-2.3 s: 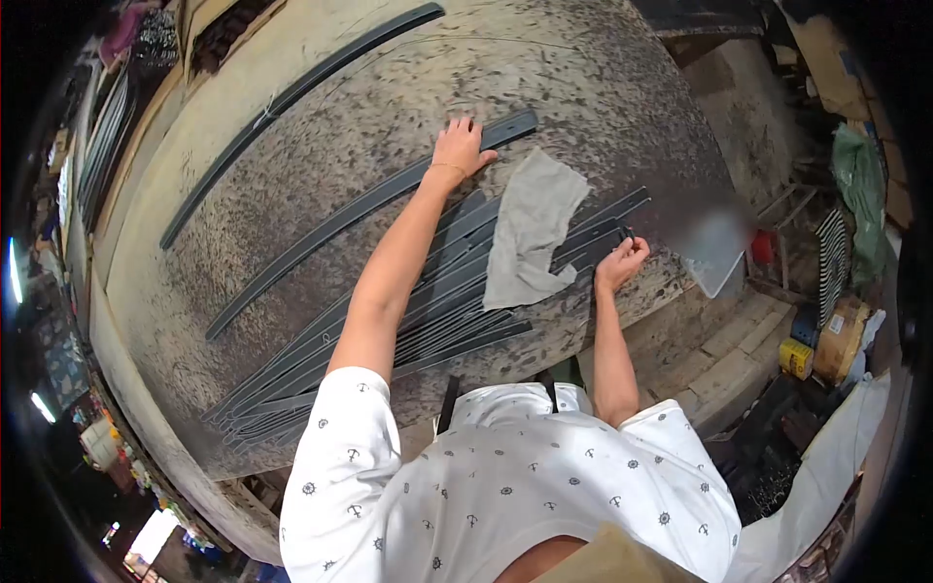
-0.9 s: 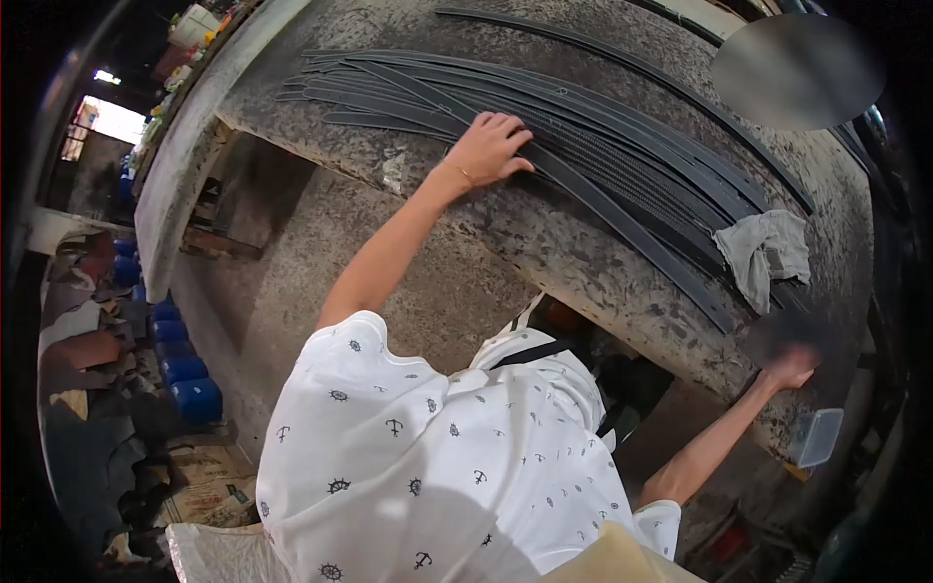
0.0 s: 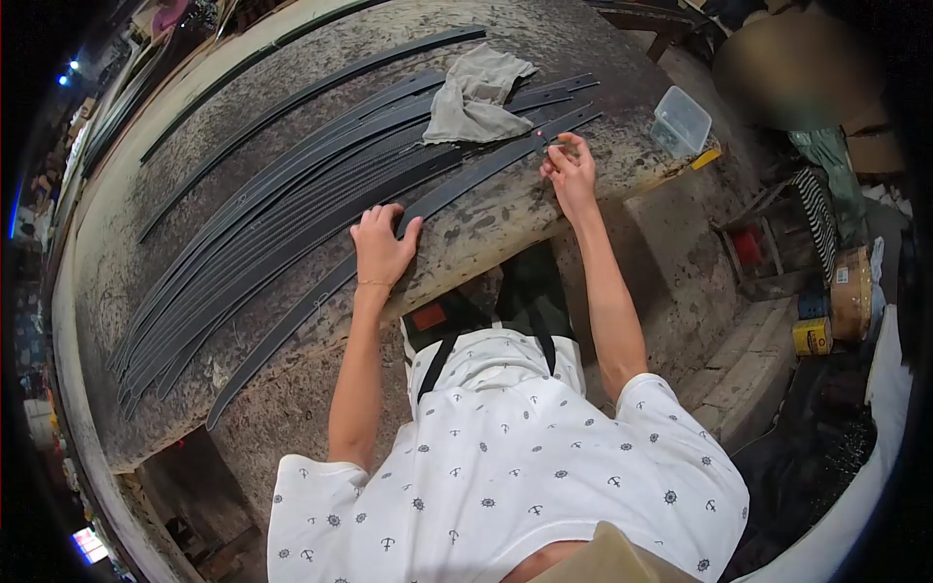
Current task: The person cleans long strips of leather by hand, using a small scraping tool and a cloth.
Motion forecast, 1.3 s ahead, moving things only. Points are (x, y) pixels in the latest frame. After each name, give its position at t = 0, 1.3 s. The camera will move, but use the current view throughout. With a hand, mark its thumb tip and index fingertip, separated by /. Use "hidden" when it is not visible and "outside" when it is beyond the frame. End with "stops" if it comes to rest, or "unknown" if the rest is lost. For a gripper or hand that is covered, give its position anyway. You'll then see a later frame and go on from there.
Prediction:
small green hooked tool: (547, 143) (642, 172)
long dark leather strip: (411, 217) (430, 204)
right hand: (553, 145)/(551, 143) (647, 166)/(644, 160)

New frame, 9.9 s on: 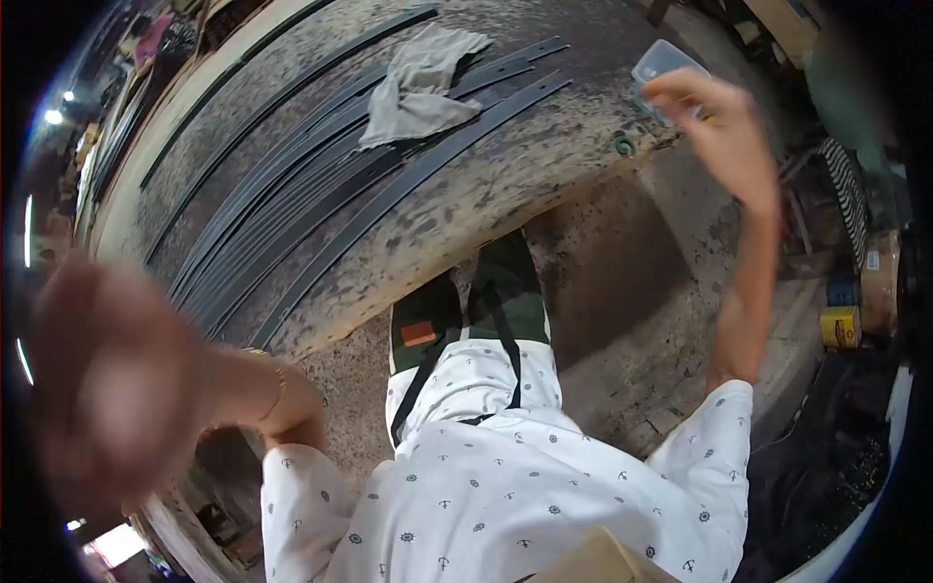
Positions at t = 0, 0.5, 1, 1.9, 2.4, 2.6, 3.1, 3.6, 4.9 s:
grey cloth rag: (417, 87) (417, 87) (439, 79) (436, 134) (452, 145) (453, 146) (455, 154) (454, 155) (538, 96)
small green hooked tool: (624, 143) (622, 137) (623, 136) (617, 169) (621, 159) (597, 170) (615, 165) (612, 152) (620, 180)
right hand: (646, 107)/(639, 97) (622, 144)/(619, 128) (625, 143)/(631, 138) (624, 163)/(620, 155) (627, 165)/(629, 166) (604, 173)/(611, 178) (623, 167)/(623, 160) (612, 168)/(609, 159) (631, 186)/(628, 170)

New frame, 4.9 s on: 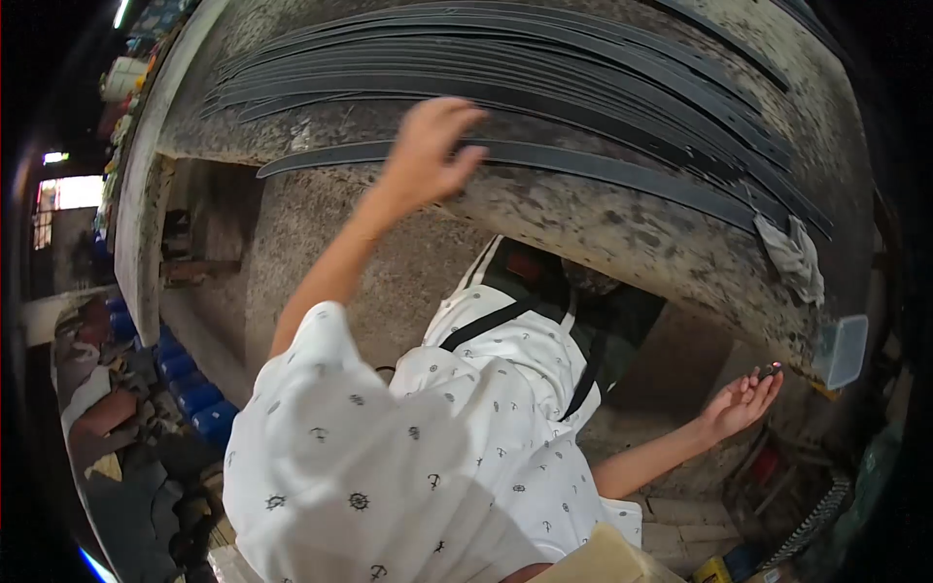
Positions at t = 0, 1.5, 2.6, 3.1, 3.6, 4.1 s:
small green hooked tool: (767, 372) (562, 111) (532, 143) (537, 137) (512, 134) (510, 140)
left hand: (479, 155)/(483, 118) (504, 155)/(501, 147) (508, 174)/(510, 160) (501, 171)/(504, 157) (491, 163)/(490, 154) (495, 162)/(491, 155)
right hand: (767, 384)/(775, 371) (573, 110)/(573, 97) (539, 144)/(536, 138) (546, 137)/(542, 128) (524, 132)/(522, 123) (520, 140)/(517, 131)

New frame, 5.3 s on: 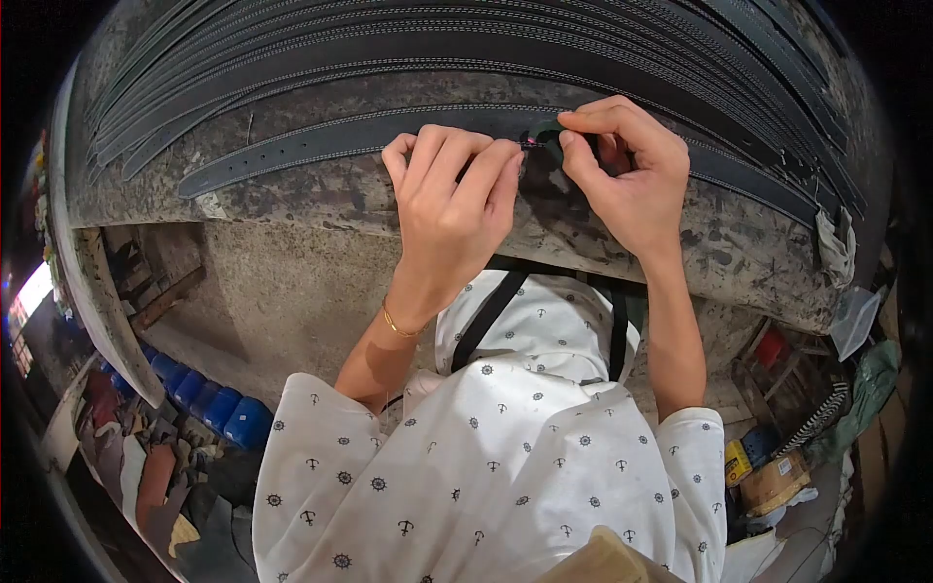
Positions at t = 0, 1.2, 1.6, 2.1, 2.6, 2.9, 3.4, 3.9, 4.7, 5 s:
grey cloth rag: (835, 246) (835, 246) (848, 264) (752, 232) (138, 239) (183, 172) (197, 163) (260, 83) (433, 113) (648, 156)
small green hooked tool: (550, 134) (767, 185) (812, 387) (807, 333) (791, 270) (792, 257) (791, 249) (771, 325) (796, 343) (785, 316)
long dark leather strip: (528, 124) (528, 124) (528, 124) (528, 124) (528, 124) (528, 124) (571, 94) (598, 64) stops
left hand: (506, 156)/(514, 148) (493, 126)/(489, 108) (819, 286)/(852, 291) (680, 218)/(727, 208) (135, 231)/(121, 229) (320, 148)/(253, 117) (340, 127)/(319, 108) (295, 82)/(277, 49) (398, 102)/(407, 25) (654, 199)/(712, 171)
right hand: (569, 137)/(568, 121) (777, 203)/(782, 179) (813, 399)/(822, 380) (808, 346)/(819, 324) (798, 279)/(802, 259) (799, 269)/(803, 249) (800, 269)/(806, 249) (775, 335)/(778, 327) (788, 342)/(792, 343) (776, 323)/(782, 324)

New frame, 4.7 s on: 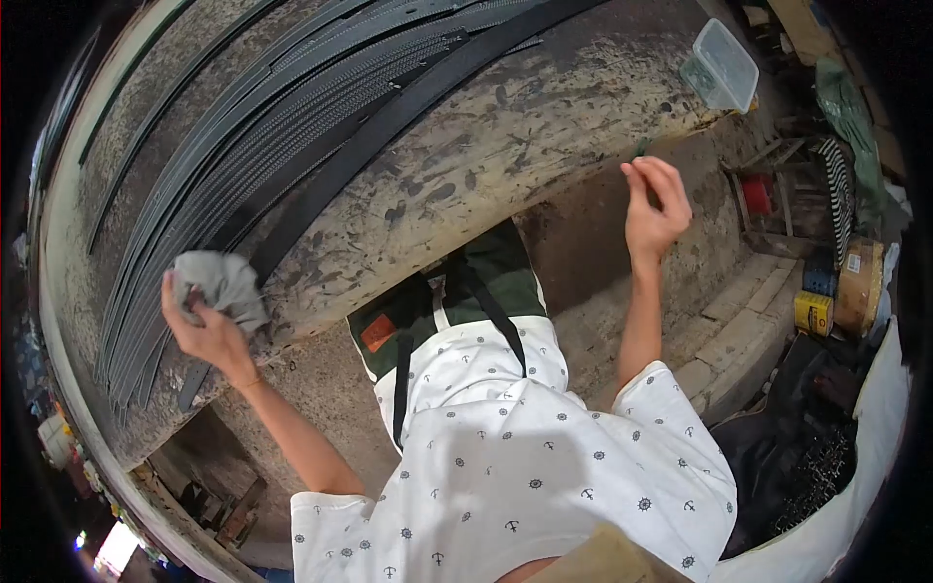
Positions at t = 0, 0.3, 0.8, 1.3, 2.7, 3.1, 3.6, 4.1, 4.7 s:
grey cloth rag: (219, 289) (307, 210) (617, 107) (524, 103) (524, 103) (524, 103) (524, 103) (526, 93) (155, 383)
small green hooked tool: (639, 153) (602, 150) (739, 228) (311, 143) (273, 228) (269, 225) (271, 217) (635, 49) (570, 60)
long dark leather strip: (364, 141) (364, 141) (364, 141) (344, 188) (264, 254) stops
left hand: (193, 297)/(170, 271) (309, 232)/(294, 190) (659, 160)/(673, 130) (284, 246)/(263, 252) (293, 261)/(279, 260) (291, 261)/(277, 261) (283, 269)/(271, 270) (513, 127)/(508, 102) (167, 378)/(149, 377)
right hand: (630, 163)/(634, 158) (605, 166)/(606, 159) (740, 228)/(746, 224) (324, 139)/(317, 122) (280, 217)/(265, 214) (276, 213)/(261, 210) (276, 207)/(264, 202) (645, 52)/(636, 35) (588, 69)/(578, 52)

